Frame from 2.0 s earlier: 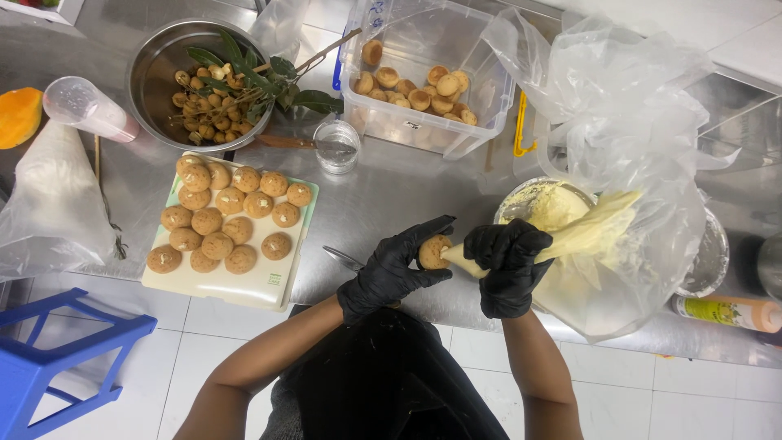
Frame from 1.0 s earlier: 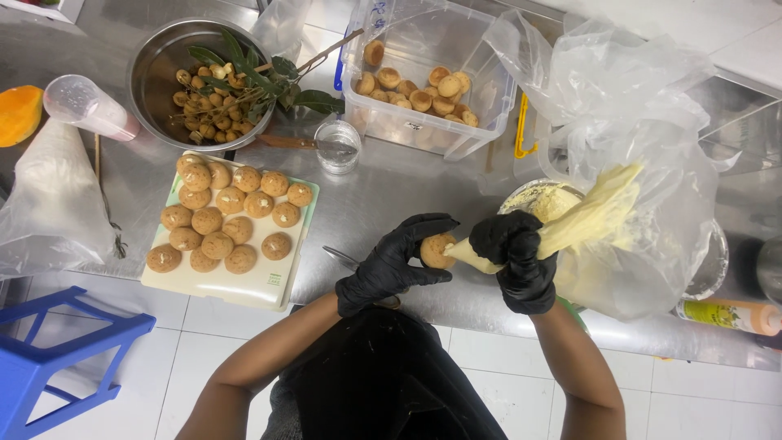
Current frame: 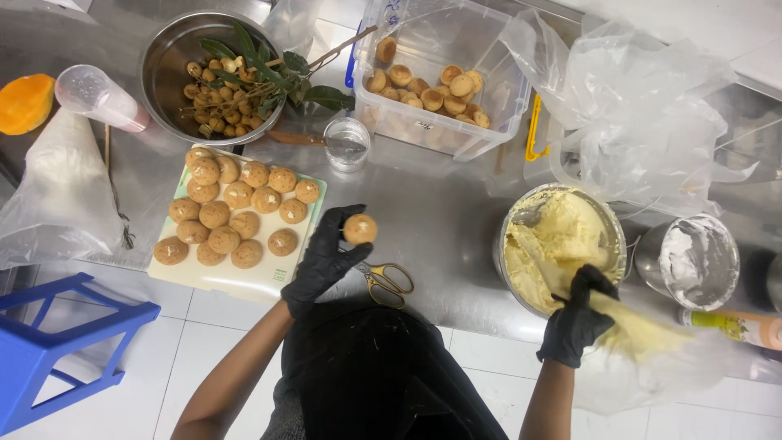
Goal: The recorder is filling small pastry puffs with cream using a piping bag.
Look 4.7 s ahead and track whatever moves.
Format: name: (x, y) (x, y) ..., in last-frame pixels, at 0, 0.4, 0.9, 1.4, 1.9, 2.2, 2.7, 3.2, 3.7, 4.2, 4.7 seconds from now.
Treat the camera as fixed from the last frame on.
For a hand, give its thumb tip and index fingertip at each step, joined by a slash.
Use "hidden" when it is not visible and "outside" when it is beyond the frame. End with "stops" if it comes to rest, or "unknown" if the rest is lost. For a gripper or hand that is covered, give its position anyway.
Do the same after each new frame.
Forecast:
clear piping bag with yellow cream: (623, 324) (600, 365) (600, 305) (423, 244) (434, 210) (439, 204) (443, 218) (423, 182) (422, 165) (429, 161) (514, 214)
round golden pastry puff: (359, 229) (255, 224) (259, 226) stops
left hand: (370, 248)/(359, 207) (269, 238)/(245, 212) (268, 238)/(248, 214) (385, 220)/(396, 202) (423, 204)/(427, 175) (442, 178)/(447, 168) (437, 187)/(448, 195) (423, 106)/(437, 116) (424, 72)/(432, 86) (397, 74)/(419, 100) (241, 236)/(218, 218)
right hand: (572, 275)/(584, 271) (561, 329)/(555, 332) (548, 301)/(542, 288) (416, 283)/(408, 266) (456, 206)/(449, 194) (488, 217)/(475, 217) (441, 186)/(435, 174) (428, 142)/(408, 139) (426, 153)/(416, 161) (437, 170)/(444, 197) (535, 191)/(519, 218)

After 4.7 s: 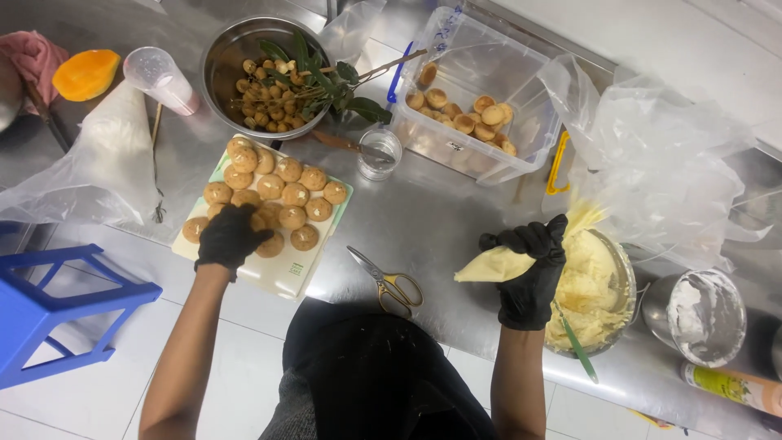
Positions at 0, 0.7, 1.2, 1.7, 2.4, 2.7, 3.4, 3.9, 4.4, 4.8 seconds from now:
clear piping bag with yellow cream: (544, 244) (538, 254) (607, 286) (615, 305) (597, 266) (569, 238) (590, 267) (590, 260) (599, 269) (559, 262)
round golden pastry puff: (254, 222) (356, 245) (436, 280) (446, 283) (448, 277) (444, 269) (450, 271) (448, 270) (441, 272) (337, 269)
left hand: (273, 228)/(255, 208) (366, 264)/(354, 224) (443, 310)/(446, 258) (454, 309)/(457, 255) (458, 305)/(461, 248) (456, 297)/(455, 241) (458, 297)/(462, 245) (457, 299)/(463, 247) (446, 304)/(451, 246) (356, 282)/(341, 251)
right hand: (567, 224)/(548, 248) (563, 223)/(544, 256) (616, 274)/(555, 303) (600, 292)/(537, 313) (575, 257)/(532, 283) (538, 233)/(515, 243) (562, 261)/(523, 275) (569, 252)/(528, 271) (620, 263)/(565, 250) (587, 251)/(551, 243)

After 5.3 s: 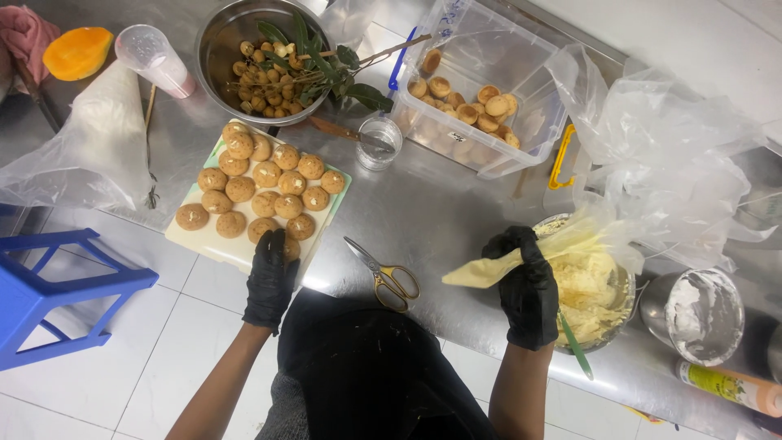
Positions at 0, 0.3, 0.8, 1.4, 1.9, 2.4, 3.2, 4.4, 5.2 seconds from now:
clear piping bag with yellow cream: (550, 247) (520, 219) (471, 258) (494, 279) (527, 254) (515, 262) (499, 304) (454, 267) (469, 276)
green-handled spatula: (568, 334) (568, 334) (568, 334) (568, 334) (568, 334) (568, 334) (568, 334) (572, 306) (539, 320)
left hand: (297, 262)/(280, 232) (361, 266)/(353, 234) (428, 234)/(446, 234) (512, 270)/(525, 241) (500, 230)/(510, 236) (486, 206)/(510, 224) (440, 206)/(497, 252) (460, 268)/(476, 262) (475, 262)/(489, 264)
right hand: (527, 244)/(510, 235) (465, 256)/(461, 250) (467, 271)/(461, 235) (489, 280)/(500, 237) (562, 274)/(555, 255) (565, 281)/(540, 250) (600, 342)/(546, 280) (590, 334)/(597, 316) (562, 333)/(548, 331)

